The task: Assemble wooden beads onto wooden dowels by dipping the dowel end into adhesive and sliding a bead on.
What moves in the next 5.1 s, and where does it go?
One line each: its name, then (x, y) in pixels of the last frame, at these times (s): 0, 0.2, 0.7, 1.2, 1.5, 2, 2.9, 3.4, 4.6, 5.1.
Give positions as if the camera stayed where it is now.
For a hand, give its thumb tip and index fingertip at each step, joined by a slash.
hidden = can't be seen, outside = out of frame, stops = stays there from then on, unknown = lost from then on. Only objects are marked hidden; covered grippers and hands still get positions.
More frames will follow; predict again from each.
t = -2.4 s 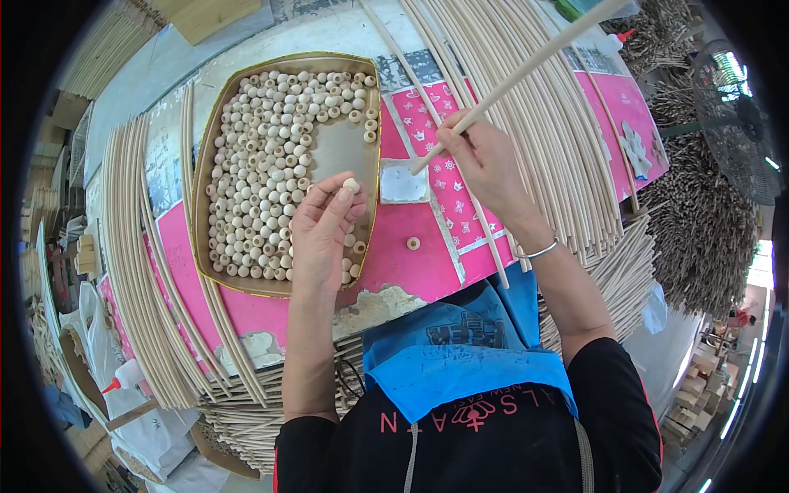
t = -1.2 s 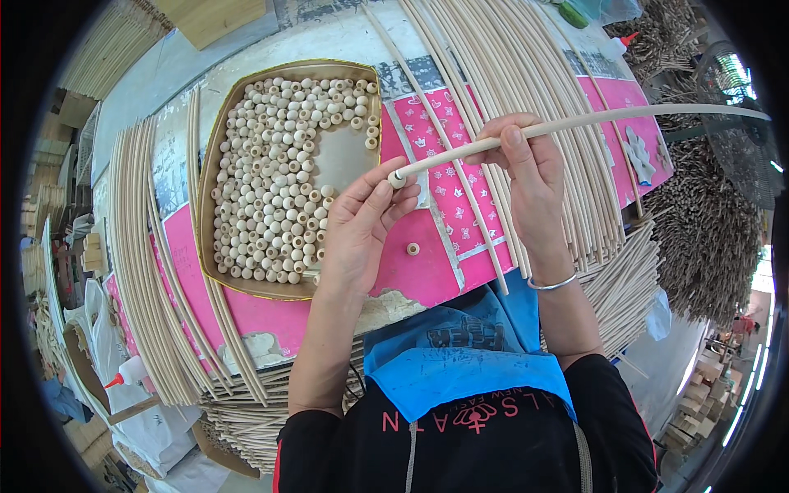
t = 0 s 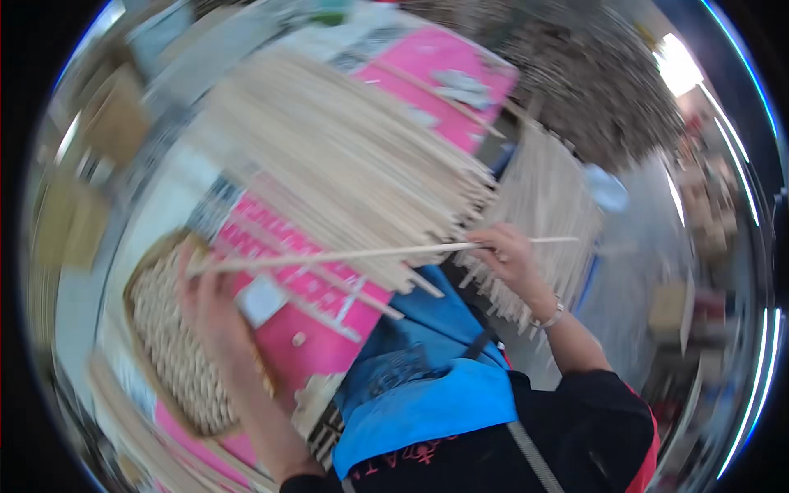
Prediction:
long wooden dowel: (376, 253) (422, 260) (561, 243) hidden hidden hidden hidden hidden hidden hidden
round wooden bead: (194, 267) (218, 224) hidden hidden hidden hidden hidden hidden hidden hidden
long wooden dowel: (277, 286) (277, 286) (277, 286) (277, 286) (277, 244) (310, 191) (218, 195) (234, 222) (245, 284) (359, 269)
round wooden bead: (298, 339) (298, 339) (298, 339) (298, 339) (298, 339) (280, 344) (245, 352) (240, 314) (246, 317) (245, 268)
left hand: (211, 260)/(194, 237) (200, 222)/(205, 200) (353, 204)/(350, 181) (219, 337)/(207, 321) (268, 341)/(260, 327) (315, 343)/(305, 327) (254, 355)/(243, 342) (248, 317)/(237, 300) (253, 316)/(243, 302) (262, 263)/(244, 242)
right hand: (475, 255)/(475, 236) (483, 277)/(483, 266) (562, 268)/(560, 267) (400, 262)/(391, 246) (341, 265)/(344, 253) (286, 266)/(290, 257) (239, 254)/(245, 247) (278, 180)/(270, 202) (302, 231)/(290, 242) (364, 254)/(349, 250)

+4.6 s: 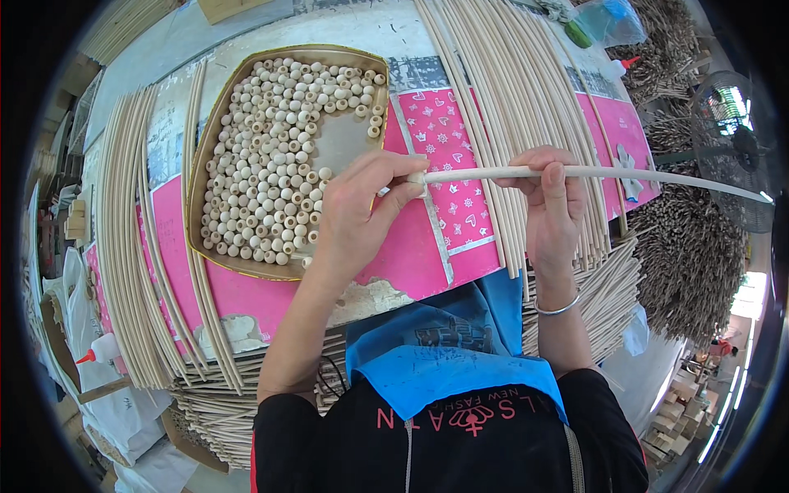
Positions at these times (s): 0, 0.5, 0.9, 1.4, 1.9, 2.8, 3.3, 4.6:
long wooden dowel: (604, 173) (581, 230) (574, 258) (598, 331) hidden hidden hidden hidden
round wooden bead: (417, 180) (445, 141) (421, 114) hidden hidden hidden hidden hidden
long wooden dowel: hidden hidden hidden hidden hidden (571, 121) (472, 70) (570, 111)
round wooden bead: hidden hidden hidden hidden hidden hidden (334, 174) (369, 167)
left hand: (416, 186)/(418, 165) (462, 152)/(454, 121) (425, 114)/(429, 97) (559, 193)/(559, 171) (328, 166)/(328, 142) (303, 146)/(306, 138) (335, 176)/(335, 162) (361, 169)/(372, 152)
right hand: (561, 168)/(533, 164) (543, 221)/(528, 208) (571, 305)/(576, 299) (573, 347)/(567, 344) (584, 238)/(587, 229) (559, 190)/(555, 184) (414, 134)/(418, 132) (517, 116)/(501, 113)

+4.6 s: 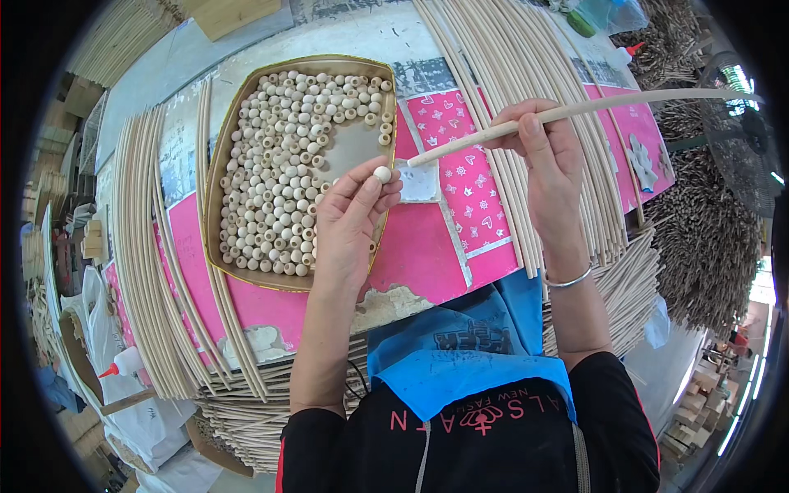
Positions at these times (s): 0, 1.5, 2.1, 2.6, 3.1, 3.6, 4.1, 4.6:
long wooden dowel: (579, 107) (561, 165) (371, 193) (486, 211) (613, 331) hidden hidden hidden
round wooden bead: (382, 175) (393, 151) (179, 223) (299, 121) hidden hidden hidden hidden
left hand: (375, 178)/(384, 160) (394, 154)/(386, 129) (184, 218)/(178, 193) (293, 110)/(323, 96) (498, 139)/(496, 125) (328, 166)/(330, 146) (315, 161)/(315, 143) (340, 150)/(338, 139)
right hand: (526, 116)/(511, 114) (496, 151)/(481, 145) (538, 193)/(534, 178) (568, 263)/(565, 256) (597, 339)/(595, 336) (606, 240)/(608, 231) (573, 182)/(569, 180) (456, 140)/(457, 135)

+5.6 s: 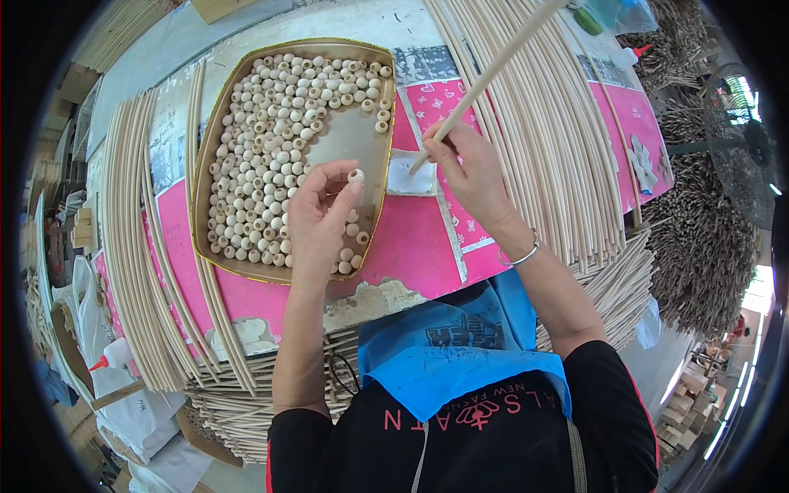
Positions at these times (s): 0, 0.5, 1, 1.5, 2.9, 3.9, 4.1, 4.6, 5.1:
long wooden dowel: (499, 64) (595, 87) (592, 99) (606, 131) (571, 263) hidden hidden hidden hidden
round wooden bead: (356, 176) (390, 166) (411, 171) (407, 179) (549, 96) hidden hidden hidden hidden
long wooden dowel: hidden hidden hidden hidden hidden hidden hidden (593, 113) (512, 69)
left hand: (356, 184)/(354, 166) (393, 174)/(392, 157) (415, 180)/(413, 159) (406, 185)/(411, 163) (512, 66)/(507, 54) (310, 166)/(306, 144) (305, 162)/(304, 141) (312, 131)/(317, 120) (352, 179)/(349, 163)
right hand: (431, 142)/(432, 136) (518, 107)/(500, 104) (519, 118)/(499, 119) (517, 147)/(499, 141) (573, 311)/(571, 306) (567, 195)/(573, 196) (571, 193)/(578, 193) (599, 178)/(592, 169) (447, 140)/(450, 134)

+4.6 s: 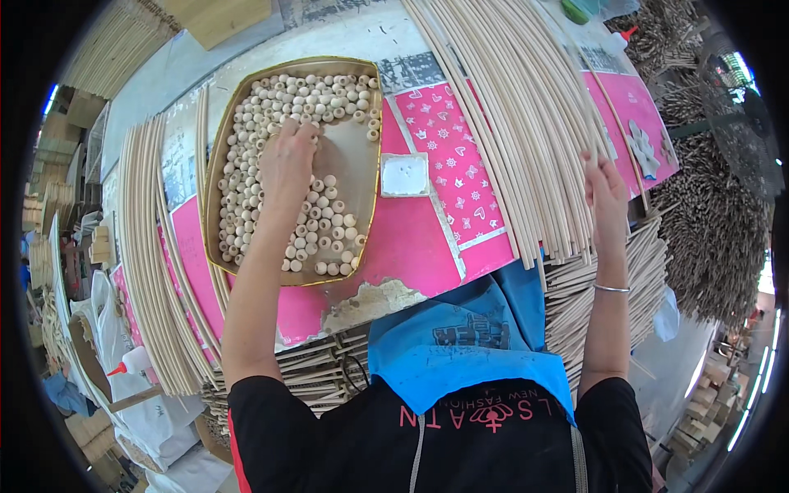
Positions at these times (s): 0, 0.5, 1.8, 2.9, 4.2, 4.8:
long wooden dowel: (579, 99) (482, 64) (554, 95) (593, 182) (621, 333) hidden
round wooden bead: hidden (343, 182) (413, 168) (396, 162) hidden hidden
left hand: (309, 145)/(312, 135) (344, 186)/(342, 171) (412, 177)/(412, 156) (417, 162)/(408, 133) (526, 156)/(529, 140) (384, 154)/(383, 135)
right hand: (593, 163)/(586, 156) (427, 140)/(431, 135) (543, 99)/(519, 102) (517, 167)/(499, 158) (605, 342)/(605, 342) (626, 162)/(624, 165)

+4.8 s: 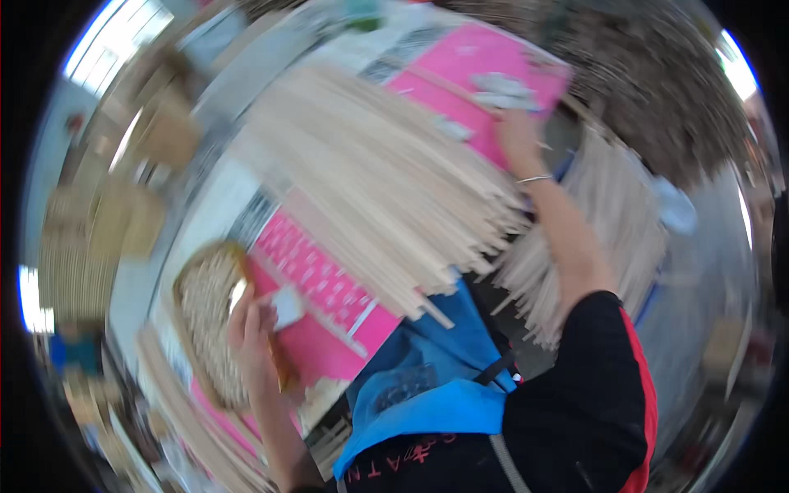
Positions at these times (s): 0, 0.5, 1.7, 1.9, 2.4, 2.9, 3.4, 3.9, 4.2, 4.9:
long wooden dowel: (438, 81) (433, 42) (247, 186) (258, 189) (283, 195) (251, 209) (253, 183) (260, 197) (257, 209) (320, 236)
round wooden bead: hidden hidden (251, 326) (251, 323) (245, 319) (245, 338) (249, 326) (255, 321) (256, 324) (246, 310)
left hand: (251, 308)/(249, 291) (232, 323)/(223, 310) (251, 332)/(249, 320) (249, 328)/(249, 313) (242, 329)/(240, 308) (242, 344)/(241, 328) (246, 332)/(247, 315) (252, 328)/(252, 309) (254, 330)/(254, 311) (253, 307)/(241, 287)
right hand: (500, 116)/(504, 119) (490, 104)/(486, 106) (248, 269)/(254, 267) (246, 254)/(251, 254) (270, 221)/(269, 233) (256, 278)/(263, 272) (242, 242)/(249, 246) (244, 243)/(249, 253) (246, 251)/(252, 258) (284, 265)/(281, 265)

